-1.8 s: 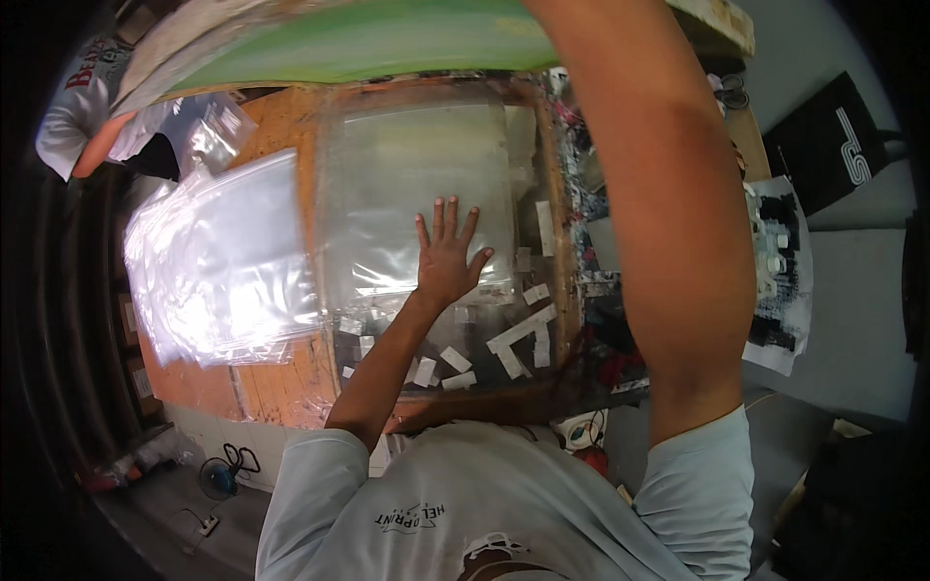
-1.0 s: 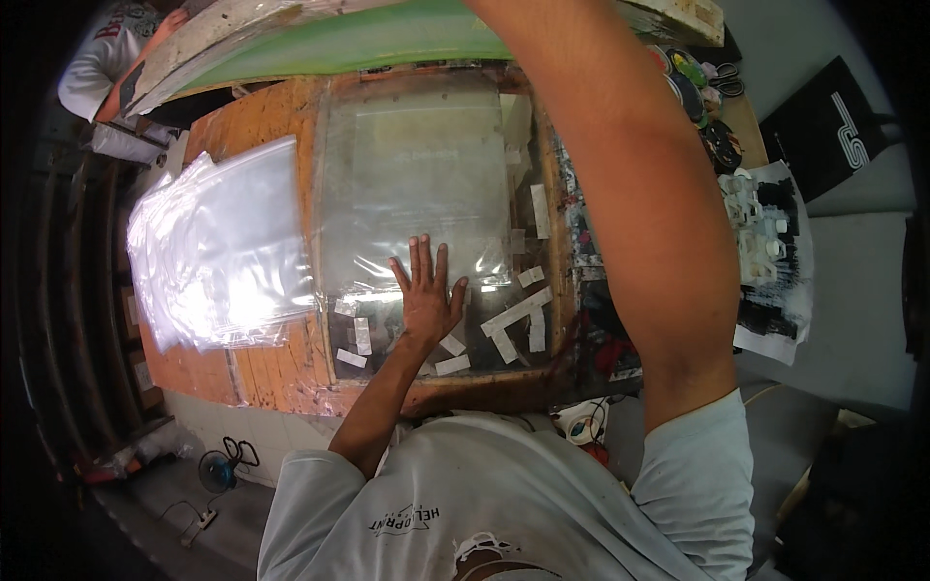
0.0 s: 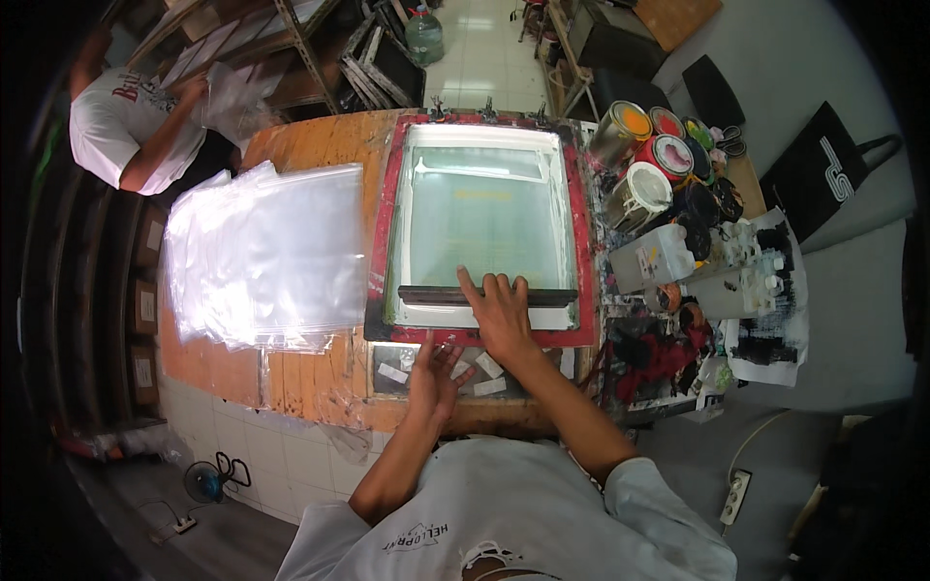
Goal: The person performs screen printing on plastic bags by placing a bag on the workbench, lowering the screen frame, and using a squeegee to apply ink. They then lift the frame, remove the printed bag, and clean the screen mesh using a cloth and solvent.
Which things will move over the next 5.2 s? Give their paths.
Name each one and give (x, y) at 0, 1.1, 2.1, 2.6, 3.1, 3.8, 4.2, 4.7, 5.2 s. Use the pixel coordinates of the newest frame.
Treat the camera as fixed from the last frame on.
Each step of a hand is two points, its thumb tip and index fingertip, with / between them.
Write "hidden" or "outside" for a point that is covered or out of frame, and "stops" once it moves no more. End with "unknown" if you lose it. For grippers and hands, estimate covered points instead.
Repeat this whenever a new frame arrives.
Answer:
red screen printing frame: (482, 229) (476, 233) (439, 191) (455, 131) (470, 81) (448, 84) (508, 85) (490, 89) (506, 96)
dark wooden squeegee: (487, 296) (484, 164) (413, 149) hidden hidden (415, 19) hidden hidden hidden
clear plastic bag: hidden hidden (459, 260) (479, 241) (358, 213) (315, 107) stops
clear plastic bag: hidden hidden hidden hidden hidden (362, 253) (461, 234) stops
left hand: (427, 334)/(442, 338) (437, 347)/(440, 355) (412, 232)/(413, 203) (426, 171)/(420, 165) (284, 227)/(285, 228) (462, 295)/(450, 270) (515, 305)/(523, 266) (497, 311)/(481, 279) (503, 311)/(485, 281)
right hand: (480, 299)/(463, 264) (481, 167)/(462, 138) (438, 154)/(463, 112) unknown

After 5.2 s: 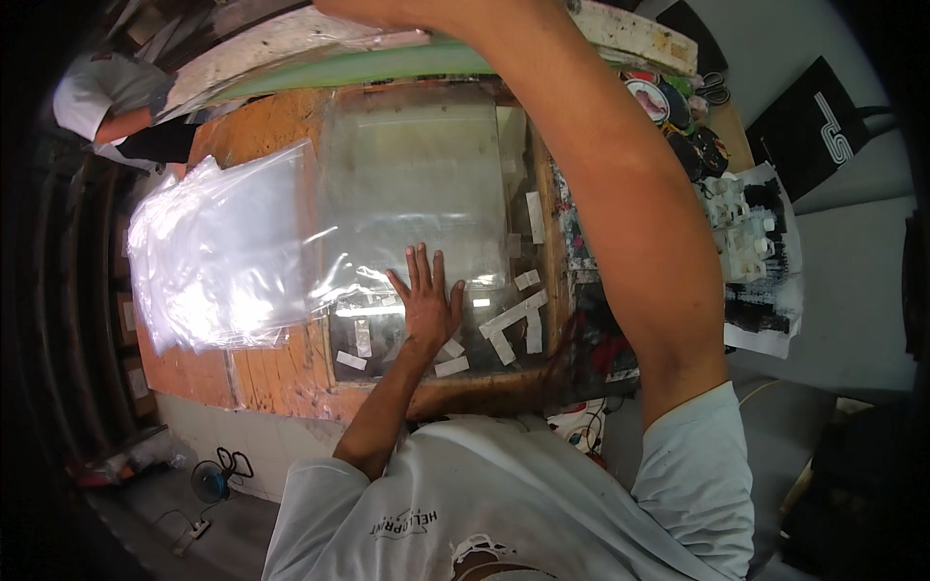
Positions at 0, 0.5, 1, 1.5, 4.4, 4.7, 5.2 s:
red screen printing frame: (400, 51) (415, 187) (423, 199) (424, 200) hidden hidden (386, 44)
dark wooden squeegee: hidden (424, 253) (436, 284) (424, 148) hidden hidden hidden
clear plastic bag: (411, 200) hidden hidden hidden (411, 250) (410, 249) (252, 244)
left hand: (459, 283)/(437, 253) (362, 333)/(368, 302) (387, 321)/(395, 316) (390, 334)/(399, 331) (318, 135)/(316, 133) (314, 134)/(311, 132) (166, 268)/(144, 269)
right hand: outside (394, 262)/(381, 218) (434, 288)/(405, 260) (421, 147)/(397, 125) unknown

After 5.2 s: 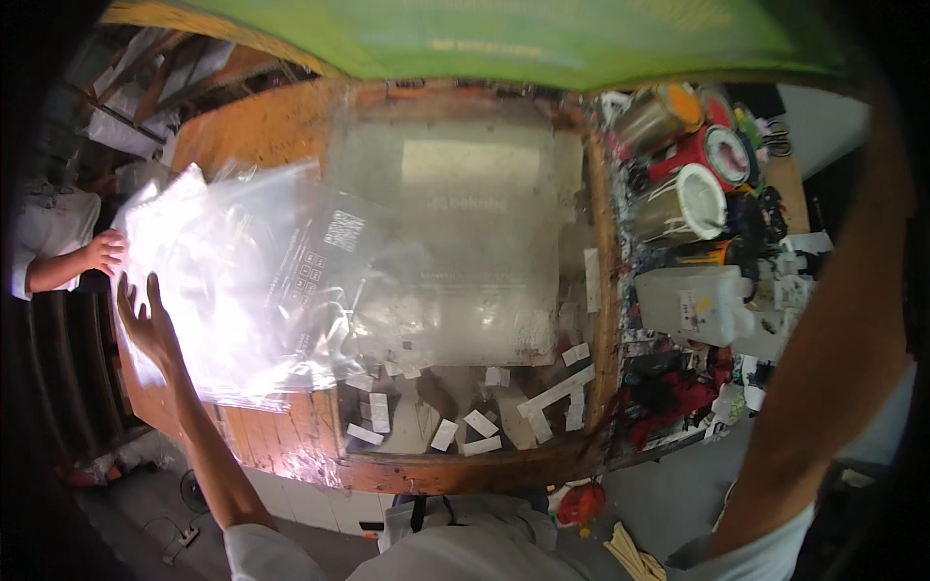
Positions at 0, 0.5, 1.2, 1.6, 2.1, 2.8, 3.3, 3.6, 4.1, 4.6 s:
red screen printing frame: (509, 32) outside (484, 243) (484, 248) (485, 254) (481, 246) (486, 252) (498, 245) (486, 244) (477, 246)
dark wooden squeegee: hidden hidden (506, 251) (511, 101) (513, 88) stops
clear plastic bag: (254, 261) (206, 19) stops
small pink cloth: (729, 155) (729, 155) (729, 155) (729, 155) (729, 155) (731, 161) (559, 232) stops
translucent plastic solvent jug: (695, 305) (695, 305) (695, 305) (695, 305) (695, 305) (695, 305) (695, 305) (696, 310) (658, 293) (592, 203)
left hand: (148, 277)/(123, 274) outside (406, 422)/(412, 405) (406, 420)/(405, 395) (381, 412)/(406, 391) (382, 412)/(414, 394) (378, 406)/(407, 395) (380, 397)/(414, 390) (385, 401)/(417, 393) (395, 403)/(421, 388)

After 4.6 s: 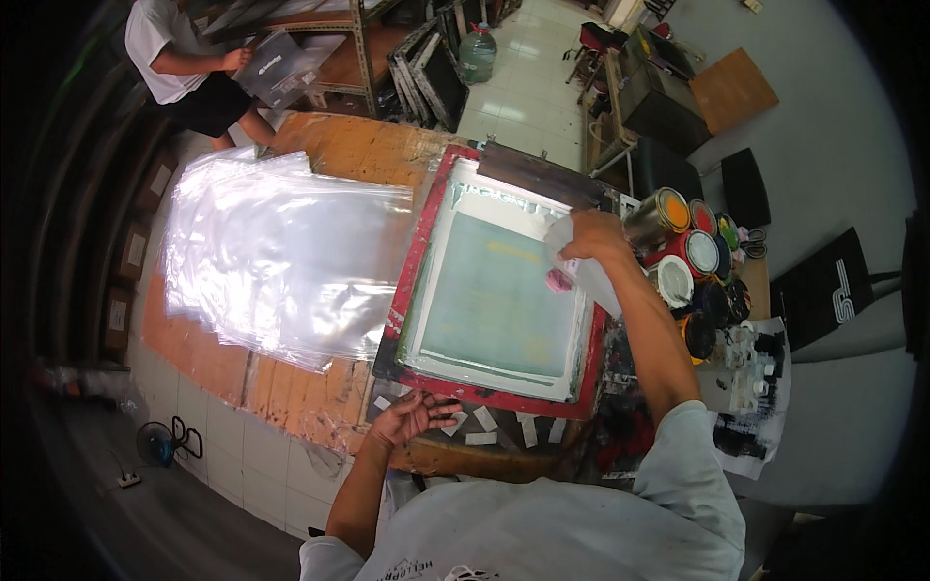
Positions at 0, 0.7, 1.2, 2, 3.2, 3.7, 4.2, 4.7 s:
small pink cloth: (559, 280) (559, 280) (559, 280) (559, 280) (473, 242) (450, 293) (466, 260) (485, 289)
translucent plastic solvent jug: (584, 264) (624, 314) (625, 364) (659, 361) stops
left hand: (418, 394)/(440, 386) (411, 389)/(438, 391) (409, 386)/(436, 387) (403, 389)/(429, 392) (423, 402)/(458, 407) (422, 397)/(456, 402) (417, 398)/(449, 403) (411, 398)/(437, 403)
right hand: (565, 258)/(578, 224) (604, 298)/(623, 265) (605, 361)/(632, 309) (664, 379)/(694, 374) (486, 247)/(474, 244) (468, 300)/(452, 291) (481, 267)/(464, 262) (499, 296)/(483, 294)

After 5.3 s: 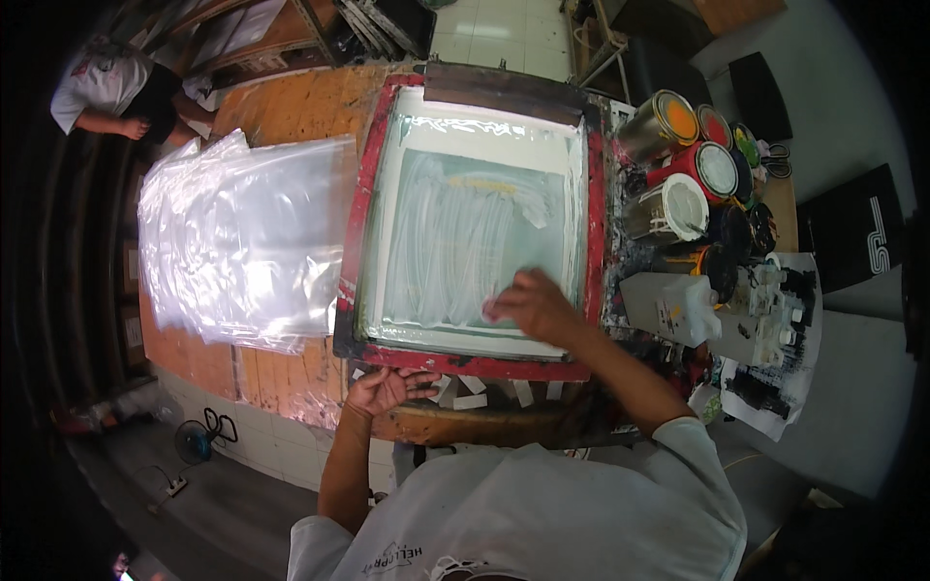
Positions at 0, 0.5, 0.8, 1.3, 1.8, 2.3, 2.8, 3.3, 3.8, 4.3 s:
small pink cloth: (493, 309) (535, 274) (537, 291) (535, 222) (505, 186) (523, 172) (543, 301) (409, 296) (411, 190) (410, 199)
left hand: (381, 366)/(419, 356) (378, 366)/(417, 355) (377, 364)/(415, 352) (378, 367)/(418, 355) (380, 370)/(418, 366) (384, 371)/(424, 363) (384, 357)/(427, 357) (392, 354)/(429, 354) (398, 363)/(441, 362) (394, 373)/(436, 371)
right hand: (512, 295)/(496, 299) (552, 285)/(538, 283) (544, 297)/(529, 295) (552, 235)/(534, 229) (514, 195)/(502, 183) (533, 180)/(518, 174) (557, 307)/(544, 301) (423, 302)/(407, 299) (426, 193)/(411, 193) (421, 207)/(408, 201)

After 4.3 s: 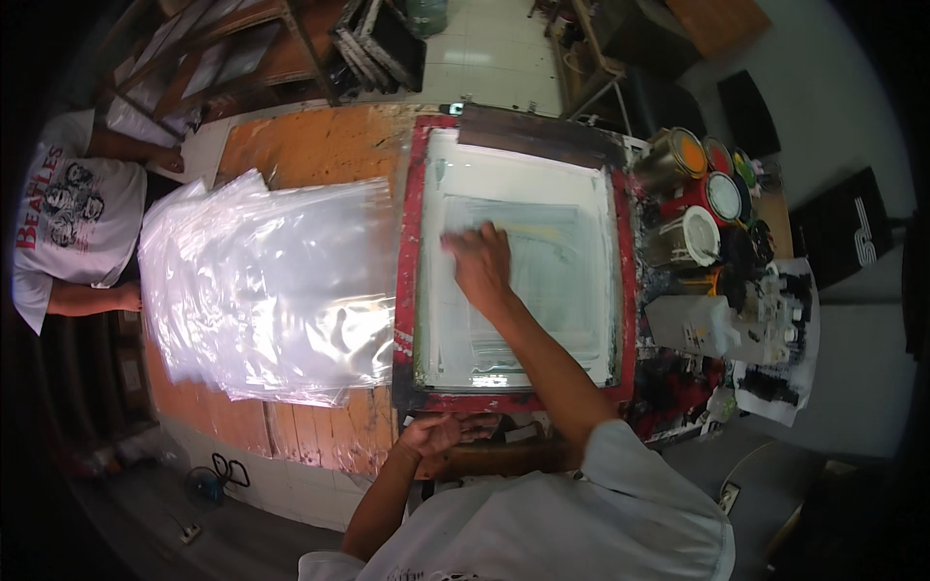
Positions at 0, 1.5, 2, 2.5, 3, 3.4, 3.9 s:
small pink cloth: (449, 243) (518, 228) (561, 335) (546, 274) (464, 306) (437, 280) (543, 341)
left hand: (444, 415)/(482, 408) (430, 412)/(468, 403) (430, 400)/(466, 392) (439, 400)/(477, 394) (438, 408)/(474, 404) (438, 406)/(472, 399) (432, 409)/(467, 396)
right hand: (461, 250)/(446, 244) (536, 232)/(516, 230) (576, 344)/(560, 338) (558, 283)/(541, 277) (482, 307)/(466, 314) (457, 283)/(436, 288) (558, 342)/(545, 347)

